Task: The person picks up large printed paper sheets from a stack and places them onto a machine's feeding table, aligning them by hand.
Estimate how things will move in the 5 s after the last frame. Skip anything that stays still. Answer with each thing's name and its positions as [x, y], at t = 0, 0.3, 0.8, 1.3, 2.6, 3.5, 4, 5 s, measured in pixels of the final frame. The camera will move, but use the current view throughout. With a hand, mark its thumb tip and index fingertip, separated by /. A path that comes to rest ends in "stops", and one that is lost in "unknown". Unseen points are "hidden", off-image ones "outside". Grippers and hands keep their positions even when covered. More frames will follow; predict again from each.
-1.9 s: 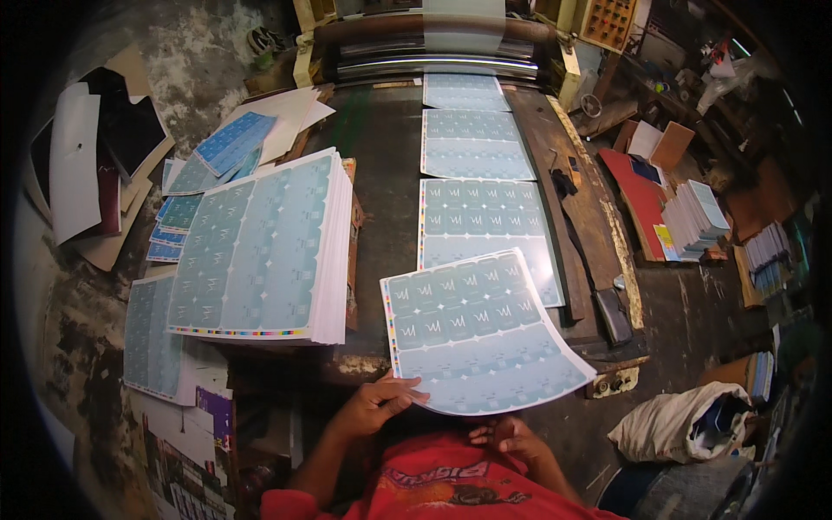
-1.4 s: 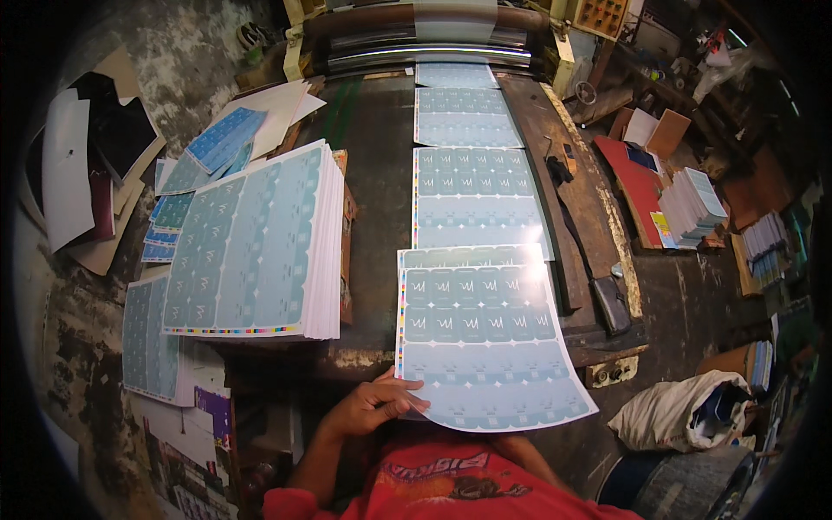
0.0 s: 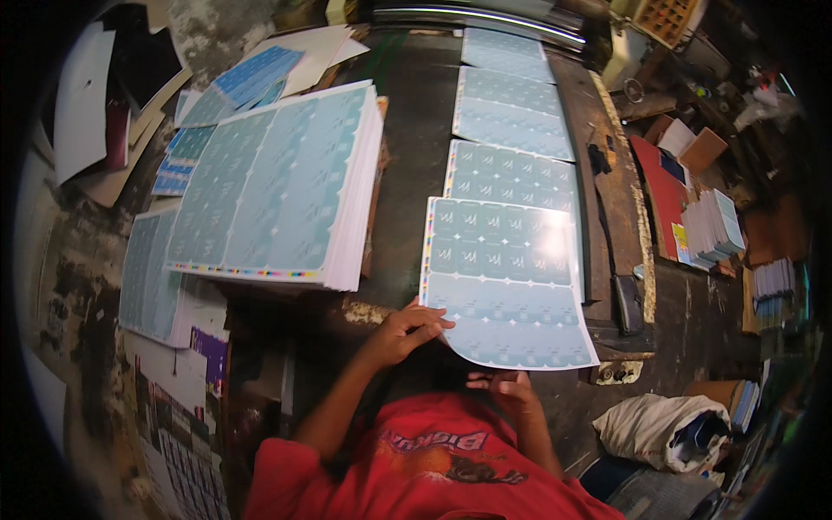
blue printed sheet: [504, 279] [506, 288] [529, 323] [543, 308] [557, 114] stops
blue printed sheet: [270, 186] [270, 186] [270, 186] [270, 186] [268, 202] [407, 188] [512, 260] [524, 175]
blue printed sheet: hidden hidden hidden hidden hidden [228, 203] [271, 178] [260, 172]
left hand: [439, 332]/[448, 334] [415, 359]/[405, 334] [288, 266]/[281, 240] [304, 273]/[288, 246] [285, 260]/[284, 268] [387, 353]/[385, 322] [331, 290]/[313, 254] [299, 274]/[303, 259]
right hand: [508, 369]/[491, 350] [511, 358]/[492, 359] [482, 389]/[462, 391] [494, 356]/[467, 362] [286, 106]/[315, 85] [495, 279]/[467, 287] [498, 333]/[486, 339] [512, 231]/[501, 232]

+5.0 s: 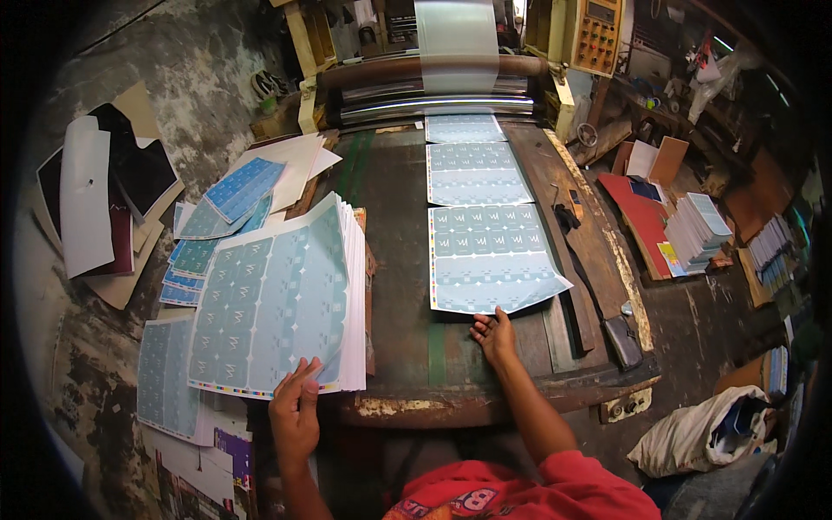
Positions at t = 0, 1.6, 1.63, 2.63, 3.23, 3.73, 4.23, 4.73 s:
blue printed sheet: [494, 257] [444, 175] stops
blue printed sheet: [269, 303] [496, 294] [495, 294] [440, 212] stops
blue printed sheet: hidden [268, 305] [267, 305] [499, 360] [501, 326] [471, 143] stops
blue printed sheet: hidden hidden hidden [264, 307] [267, 308] [261, 311] [441, 337] [498, 374]
left hand: [313, 381]/[314, 368] [312, 377]/[313, 366] [304, 374]/[307, 365] [350, 389]/[326, 360] [330, 375]/[326, 378] [287, 380]/[302, 379] [446, 481]/[450, 462] outside
right hand: [497, 308]/[488, 311] [514, 346]/[498, 352] [512, 344]/[497, 350] [503, 421]/[493, 422] [522, 384]/[500, 397] [511, 384]/[502, 374] [506, 398]/[495, 389] [515, 433]/[503, 437]

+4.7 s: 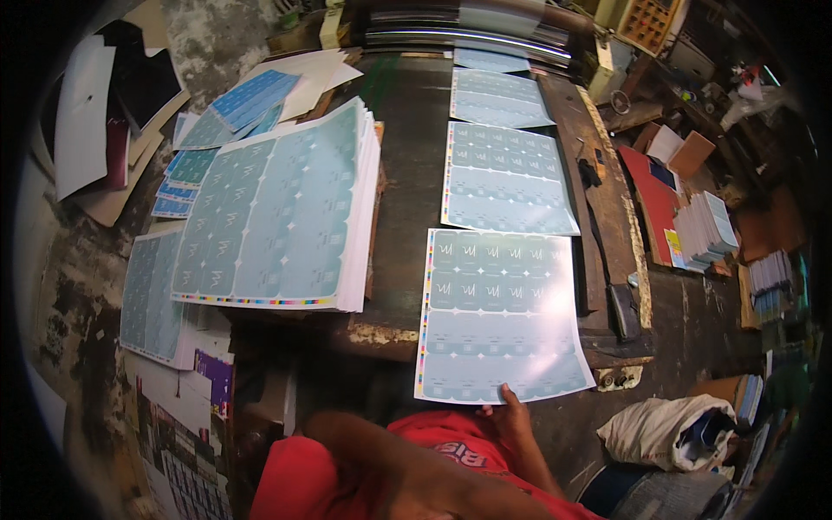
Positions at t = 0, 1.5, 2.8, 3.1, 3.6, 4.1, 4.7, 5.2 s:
blue printed sheet: [501, 316] [544, 193] [526, 142] [504, 53] stops
blue printed sheet: hidden hidden [495, 230] [492, 206] [491, 174] [491, 174] [521, 162] [547, 75]
blue printed sheet: [266, 212] [448, 256] [522, 293] [520, 255] [510, 210] [515, 196] [520, 288] [525, 251]
left hand: outside [402, 411]/[404, 395] [448, 155]/[441, 163] [423, 140]/[420, 143] [411, 137]/[414, 144] [410, 138]/[415, 144] [447, 136]/[443, 148] [460, 70]/[445, 57]
right hand: [506, 383]/[493, 385] [526, 358]/[498, 324] [499, 377]/[483, 374] [510, 353]/[493, 350] [503, 327]/[487, 332] [507, 301]/[491, 315] [481, 389]/[459, 402] [502, 338]/[478, 348]

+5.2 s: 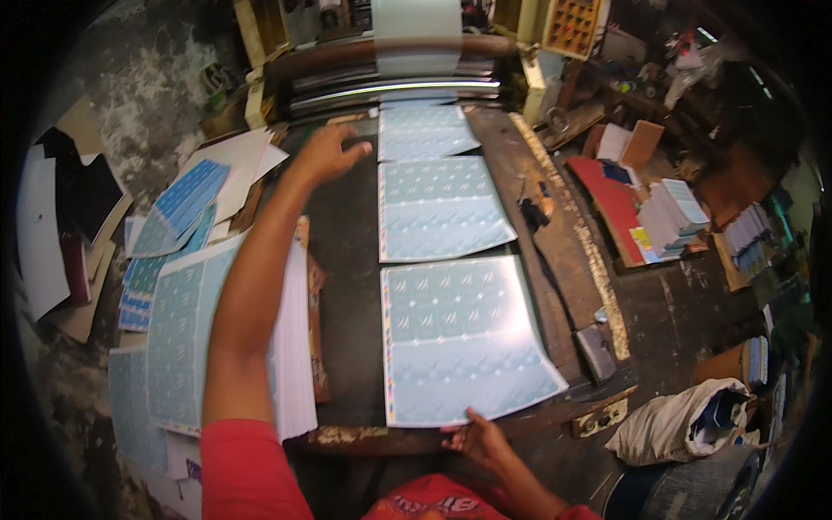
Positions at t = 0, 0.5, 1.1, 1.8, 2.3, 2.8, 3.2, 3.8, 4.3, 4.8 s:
blue printed sheet: [465, 341] [447, 307] [377, 236] stops
blue printed sheet: [192, 331] [208, 354] [187, 360] [464, 378] [464, 317] [427, 136] stops
blue printed sheet: hidden hidden [244, 387] [244, 387] [203, 366] [301, 371] [441, 384] [469, 383] [460, 340] [488, 295]
blue printed sheet: hidden hidden hidden hidden hidden [161, 389] [161, 389] [201, 375] [192, 361] [311, 508]
left hand: [366, 149]/[350, 135] [282, 431]/[254, 379] [205, 444]/[219, 434] [288, 450]/[267, 418] [274, 440]/[269, 422] [344, 484]/[356, 469] [310, 453]/[278, 415] [284, 443]/[260, 413] [191, 416]/[205, 397] [363, 506]/[364, 497]
right hand: [470, 410]/[448, 424] [471, 363]/[453, 370] outside/[428, 515] [467, 444]/[454, 450] [481, 378]/[458, 389] [481, 387]/[444, 386] [470, 442]/[457, 446] [488, 442]/[466, 446] [488, 419]/[477, 409] [478, 444]/[452, 422]

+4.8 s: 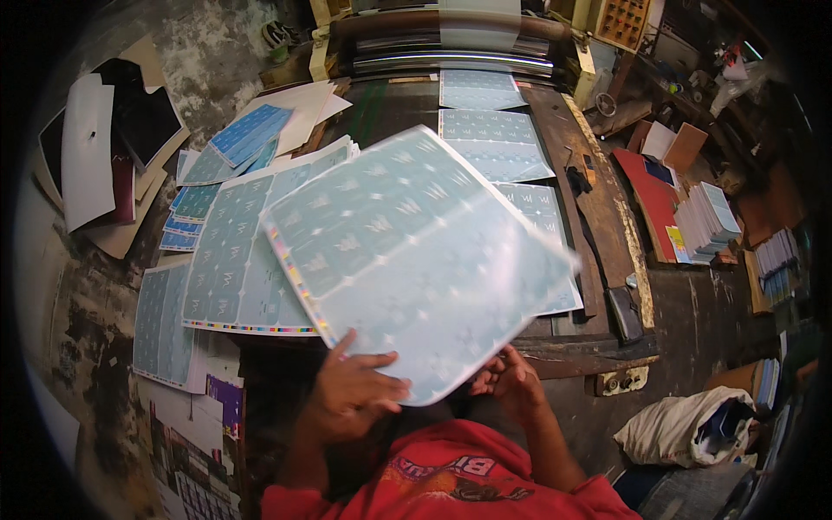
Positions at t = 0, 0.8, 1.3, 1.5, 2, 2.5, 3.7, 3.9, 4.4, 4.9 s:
blue printed sheet: [539, 221] [539, 221] [539, 221] [501, 171] [487, 94] stops
blue printed sheet: [416, 260] [511, 345] [501, 304] [513, 290] [520, 256] [509, 149] stops
blue printed sheet: [237, 257] [270, 245] [262, 249] [262, 249] [262, 249] hidden [339, 254] [463, 253] [508, 244] [465, 107]
blue printed sheet: hidden hidden hidden hidden hidden hidden [264, 243] [264, 243] [264, 243] [319, 229]
left hand: [398, 404]/[400, 396] [300, 313]/[304, 305] [433, 190]/[422, 195] [445, 181]/[439, 193] [394, 175]/[393, 168] [421, 134]/[416, 143] [374, 391]/[376, 381] [395, 379]/[374, 318] [310, 314]/[316, 294] [295, 287]/[290, 259]
right hand: [516, 364]/[491, 344] [503, 423]/[485, 425] [504, 380]/[482, 385] [503, 366]/[481, 371] [492, 332]/[481, 329] [473, 318]/[468, 307] [478, 319]/[452, 305] [489, 319]/[476, 322] [503, 285]/[482, 294] [383, 191]/[381, 187]

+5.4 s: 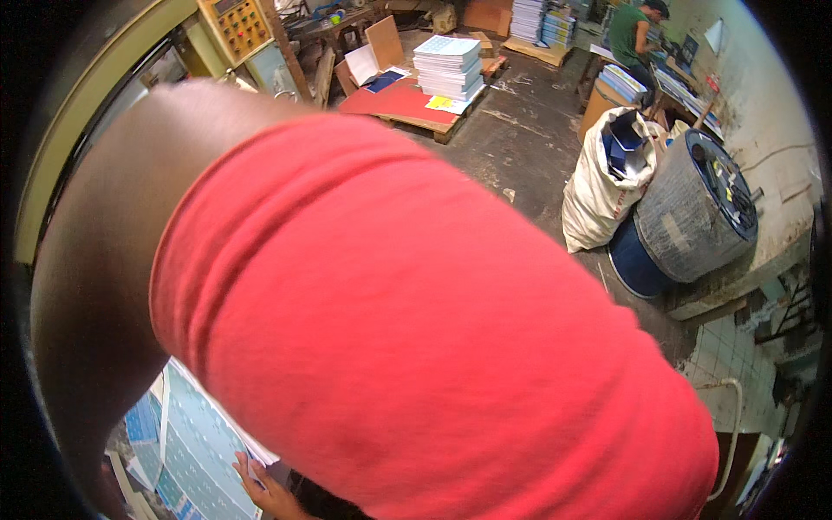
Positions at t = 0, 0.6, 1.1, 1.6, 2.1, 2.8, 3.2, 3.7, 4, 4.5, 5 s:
blue printed sheet: [205, 448] [190, 421] [310, 305] [280, 281] [231, 246] stops
blue printed sheet: hidden [189, 508] [189, 508] [174, 485] [266, 369] [313, 301] [277, 276] stops
blue printed sheet: hidden hidden hidden [209, 456] [209, 456] [209, 456] [209, 456] [205, 439] [253, 373] [363, 325] [328, 302]
left hand: [248, 463]/[233, 457] [286, 458]/[273, 445] [289, 460]/[246, 449] [224, 498]/[228, 482] [326, 459]/[290, 447] [252, 472]/[236, 467] [254, 468]/[246, 462] [266, 503]/[260, 502] [330, 455]/[326, 450] [279, 462]/[253, 459] [240, 490]/[239, 478]
right hand: [143, 430]/[141, 406] [286, 369]/[290, 374] [359, 329]/[362, 345] [329, 299]/[330, 312] [360, 362]/[359, 368] [372, 339]/[369, 357] [417, 412]/[395, 395] [378, 423]/[358, 415] [340, 373]/[335, 375] [406, 362]/[406, 374] [382, 323]/[376, 342]

